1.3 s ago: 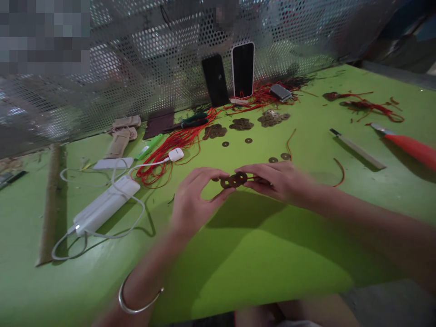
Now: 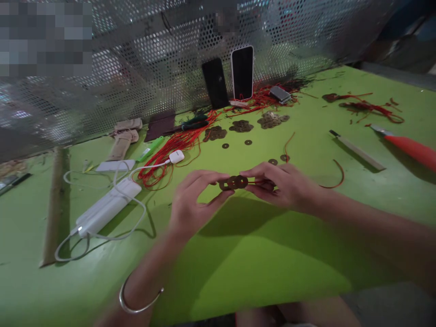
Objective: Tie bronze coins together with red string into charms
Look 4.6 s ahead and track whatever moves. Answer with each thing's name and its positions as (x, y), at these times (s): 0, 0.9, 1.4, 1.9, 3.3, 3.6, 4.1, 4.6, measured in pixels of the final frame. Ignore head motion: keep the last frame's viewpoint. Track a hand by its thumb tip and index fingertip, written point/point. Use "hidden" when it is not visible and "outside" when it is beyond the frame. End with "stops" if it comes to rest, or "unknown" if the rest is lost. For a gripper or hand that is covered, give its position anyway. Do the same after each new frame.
left hand: (230, 191)/(229, 178) (231, 193)/(234, 180) (233, 195)/(233, 181) (228, 190)/(229, 176) (231, 194)/(233, 182) (231, 193)/(231, 182) (236, 198)/(235, 184) (246, 211)/(238, 188)
right hand: (249, 188)/(241, 176) (246, 191)/(236, 180) (245, 192)/(238, 184) (248, 186)/(244, 176) (245, 191)/(238, 183) (245, 191)/(237, 183) (242, 190)/(241, 187) (243, 189)/(244, 189)

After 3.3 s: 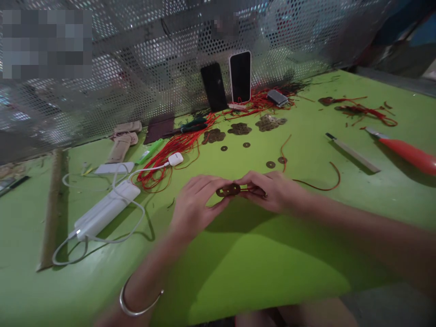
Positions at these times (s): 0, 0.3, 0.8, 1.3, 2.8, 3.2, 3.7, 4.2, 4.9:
bronze coin charm on red string: (228, 191) (227, 190) (231, 189) (232, 189) (208, 204) stops
red utility knife: (404, 151) (404, 151) (404, 151) (404, 151) (404, 151) (404, 151) (404, 151) (396, 144) (412, 163)
left hand: (229, 196)/(231, 185) (229, 195)/(229, 185) (234, 200)/(234, 187) (245, 213)/(237, 191) (209, 224)/(208, 201) (207, 225)/(205, 202) (206, 225)/(205, 201) (210, 221)/(212, 200) (317, 164)/(319, 172)
right hand: (243, 193)/(237, 185) (243, 193)/(235, 185) (240, 192)/(239, 189) (241, 191)/(242, 191) (326, 163)/(320, 165) (330, 162)/(324, 163) (341, 158)/(332, 158) (391, 150)/(386, 138) (392, 143)/(371, 143)

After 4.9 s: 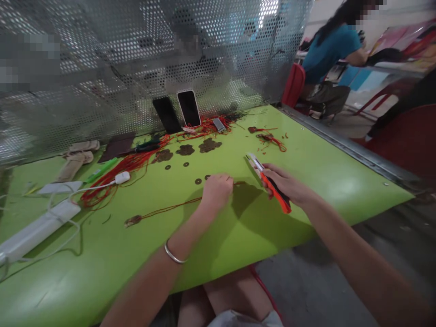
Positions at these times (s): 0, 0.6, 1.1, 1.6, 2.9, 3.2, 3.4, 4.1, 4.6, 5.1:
bronze coin charm on red string: (134, 220) (132, 219) (132, 219) (133, 218) (140, 215) (141, 214) (141, 214) (143, 213) (141, 214) (139, 217)
red utility knife: (271, 185) (248, 189) (246, 191) hidden (247, 190) (247, 192) (247, 191) (246, 190) (260, 178) (252, 174)
left hand: (230, 184)/(233, 190) (221, 175)/(221, 176) (221, 176)/(221, 176) (222, 178)/(222, 177) (224, 174)/(230, 176) (229, 176)/(233, 176) (229, 178)/(232, 180) (230, 178)/(230, 181) (223, 167)/(223, 171) (229, 175)/(228, 176)
right hand: (262, 172)/(256, 170) (231, 172)/(232, 181) (227, 165)/(236, 184) unknown

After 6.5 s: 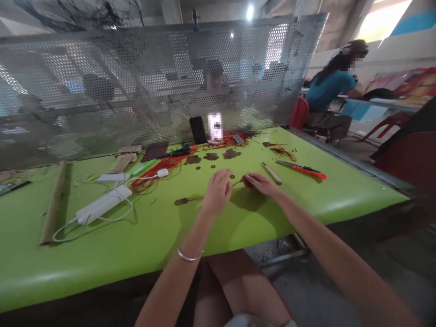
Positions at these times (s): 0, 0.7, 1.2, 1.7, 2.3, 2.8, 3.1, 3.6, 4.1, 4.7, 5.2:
left hand: (231, 184)/(233, 173) (199, 209)/(188, 193) (194, 213)/(187, 195) (193, 215)/(187, 196) (192, 221)/(187, 203) (192, 220)/(187, 204) (192, 219)/(186, 203) (192, 219)/(186, 202) (191, 215)/(182, 203) stops
right hand: (244, 178)/(241, 185) (254, 173)/(253, 188) (236, 173)/(236, 177) (221, 182)/(218, 181) (225, 181)/(219, 181) (226, 180)/(222, 177) (226, 180)/(221, 178) (227, 180)/(221, 177) (233, 179)/(220, 179) (232, 181)/(219, 181) (227, 188)/(223, 191)

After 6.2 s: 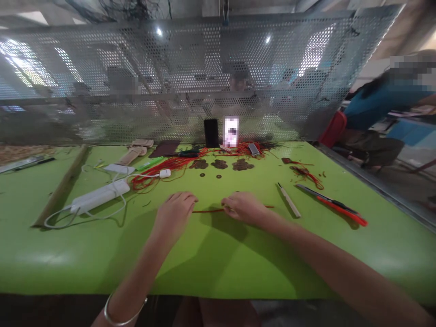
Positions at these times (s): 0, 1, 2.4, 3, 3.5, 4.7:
bronze coin charm on red string: (193, 211) (202, 210) (173, 213) (193, 206) (194, 203) (180, 209)
left hand: (191, 203)/(196, 203) (198, 209)/(201, 212) (207, 208)/(209, 208) (194, 200)/(196, 200) (194, 200)/(196, 200) (175, 216)/(183, 210)
right hand: (227, 207)/(226, 207) (224, 210)/(226, 211) (234, 208)/(232, 208) (246, 194)/(248, 195) (263, 191)/(264, 192) (268, 203)/(266, 202)

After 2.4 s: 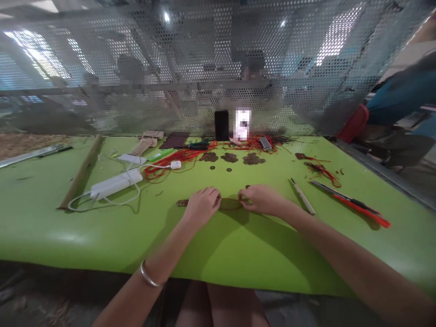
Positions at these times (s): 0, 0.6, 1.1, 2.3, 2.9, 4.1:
bronze coin charm on red string: (184, 203) (204, 197) (204, 194) (190, 200) stops
left hand: (217, 200)/(219, 199) (205, 192)/(207, 192) (205, 191)/(206, 192) (185, 206)/(193, 200) stops
right hand: (245, 201)/(242, 201) (257, 188)/(258, 189) (275, 185)/(275, 187) (279, 198)/(277, 196) (288, 200)/(287, 197) (282, 200)/(281, 199)

